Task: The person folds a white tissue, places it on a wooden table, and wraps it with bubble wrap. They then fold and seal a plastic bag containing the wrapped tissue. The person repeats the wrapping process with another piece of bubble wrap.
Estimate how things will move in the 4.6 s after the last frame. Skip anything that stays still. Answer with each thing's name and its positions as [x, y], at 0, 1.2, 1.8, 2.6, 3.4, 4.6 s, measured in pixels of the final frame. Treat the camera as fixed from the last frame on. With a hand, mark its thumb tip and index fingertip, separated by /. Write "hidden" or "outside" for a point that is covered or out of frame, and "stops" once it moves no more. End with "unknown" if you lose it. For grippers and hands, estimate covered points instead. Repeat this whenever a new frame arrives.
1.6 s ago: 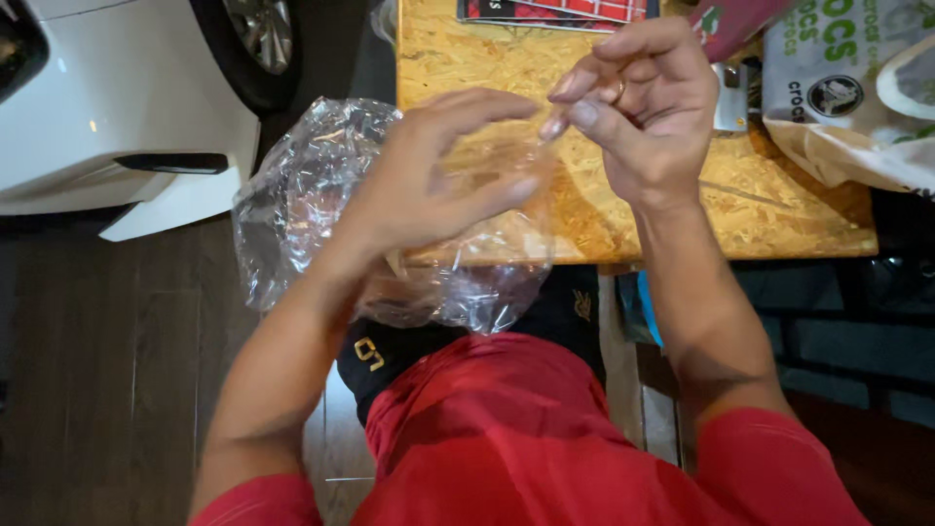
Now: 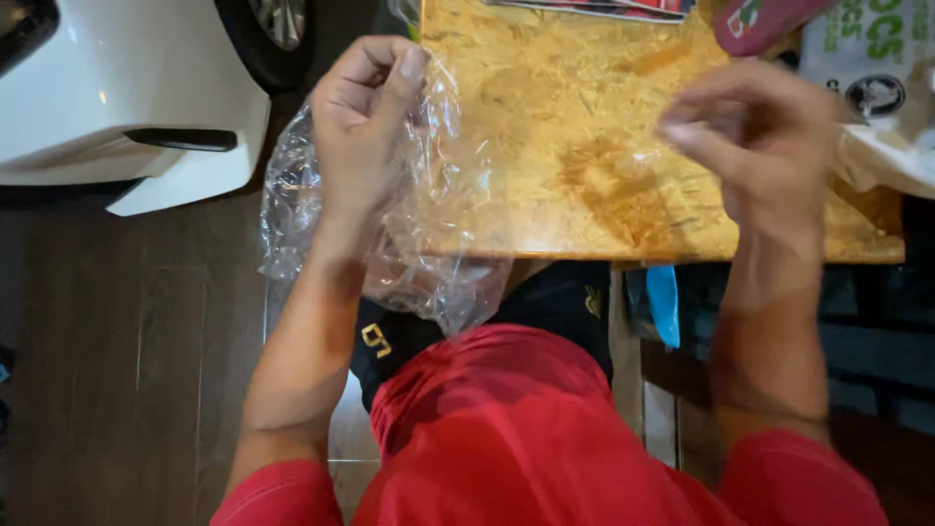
clear plastic bag: [383, 197] [433, 179] [414, 175] [410, 172] [404, 178] [400, 175]
left hand: [412, 57]/[421, 59] [482, 134]/[443, 79] [450, 172]/[433, 171] [489, 198]/[444, 107] [491, 171]/[450, 92] [515, 236]/[517, 223]
right hand: [682, 137]/[698, 109] [539, 167]/[544, 189] [497, 220]/[469, 210] [510, 222]/[515, 214] [519, 269]/[522, 264] [662, 160]/[645, 132]

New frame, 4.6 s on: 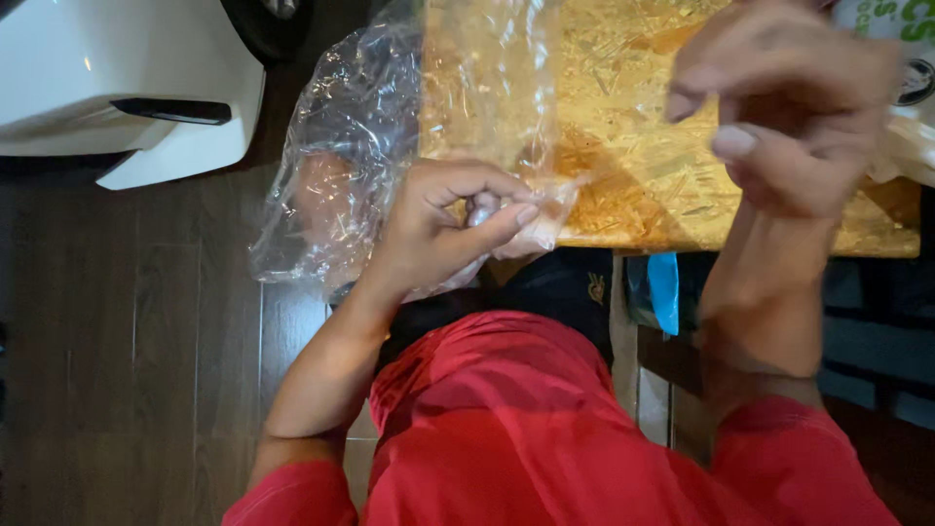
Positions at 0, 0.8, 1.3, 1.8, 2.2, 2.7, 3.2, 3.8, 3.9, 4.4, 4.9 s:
clear plastic bag: [409, 139] [404, 128] [408, 131] [407, 134] [403, 126] [406, 117] [382, 137] [423, 131] [419, 134] [417, 132] [392, 120]
left hand: [531, 212]/[534, 198] [542, 207]/[547, 184] [535, 217]/[548, 202] [516, 192]/[516, 178] [531, 192]/[528, 189] [475, 177]/[475, 173] [517, 227]/[526, 217] [593, 280]/[599, 258] [590, 282]/[599, 260] [598, 277]/[607, 256] [550, 222]/[566, 212]
right hand: [703, 134]/[686, 101] [606, 179]/[587, 184] [612, 197]/[602, 202] [614, 171]/[606, 185] [564, 197]/[565, 201] [585, 197]/[590, 209] [639, 133]/[642, 120] [644, 122]/[643, 116] [646, 114]/[644, 113] [660, 97]/[659, 89] [653, 82]/[662, 62]

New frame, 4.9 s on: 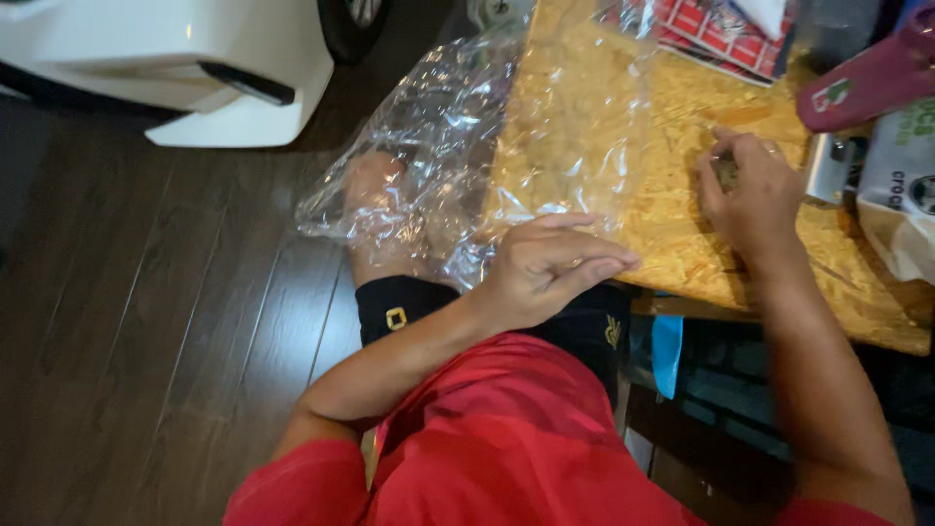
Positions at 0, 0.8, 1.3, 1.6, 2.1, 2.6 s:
clear plastic bag: [489, 146] [509, 151] [451, 109] [441, 83] [463, 121] [345, 163]
left hand: [611, 265]/[627, 260] [612, 263]/[630, 261] outside [249, 12]/outside [216, 135]/[212, 124] [90, 174]/[48, 168]
right hand: [707, 164]/[719, 149] [695, 178]/[716, 106] [622, 7]/outside [567, 113]/[582, 81] [566, 179]/[578, 143] [470, 25]/outside

